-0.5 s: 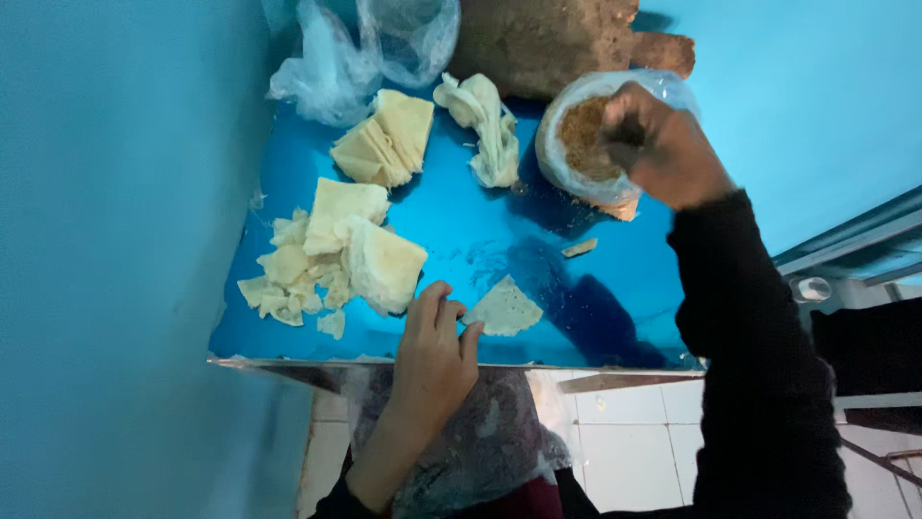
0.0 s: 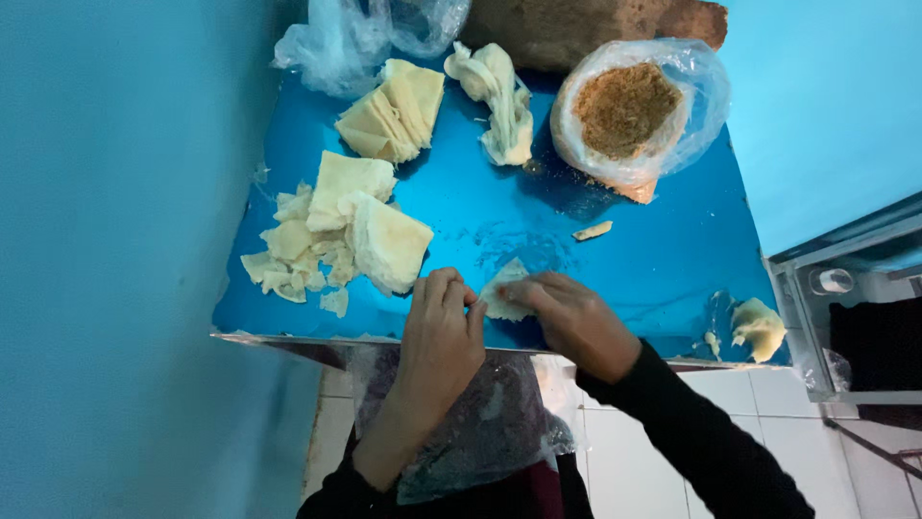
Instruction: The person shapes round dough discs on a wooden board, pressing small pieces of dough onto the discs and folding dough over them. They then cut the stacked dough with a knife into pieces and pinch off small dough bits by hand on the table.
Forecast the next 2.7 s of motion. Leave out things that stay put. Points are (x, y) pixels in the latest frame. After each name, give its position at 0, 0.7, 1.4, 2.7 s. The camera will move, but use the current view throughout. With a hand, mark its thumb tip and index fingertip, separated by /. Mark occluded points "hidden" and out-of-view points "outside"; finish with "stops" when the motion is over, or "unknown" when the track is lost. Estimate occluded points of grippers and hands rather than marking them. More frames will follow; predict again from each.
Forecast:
small thin dough wrapper: (504, 293) (515, 292) (514, 285) (509, 273)
left hand: (484, 307)/(469, 301) (497, 310)/(489, 294) (492, 320)/(507, 301) (485, 295)/(490, 283)
right hand: (526, 308)/(509, 294) (553, 300)/(547, 261) (551, 310)/(533, 265) (526, 292)/(518, 244)

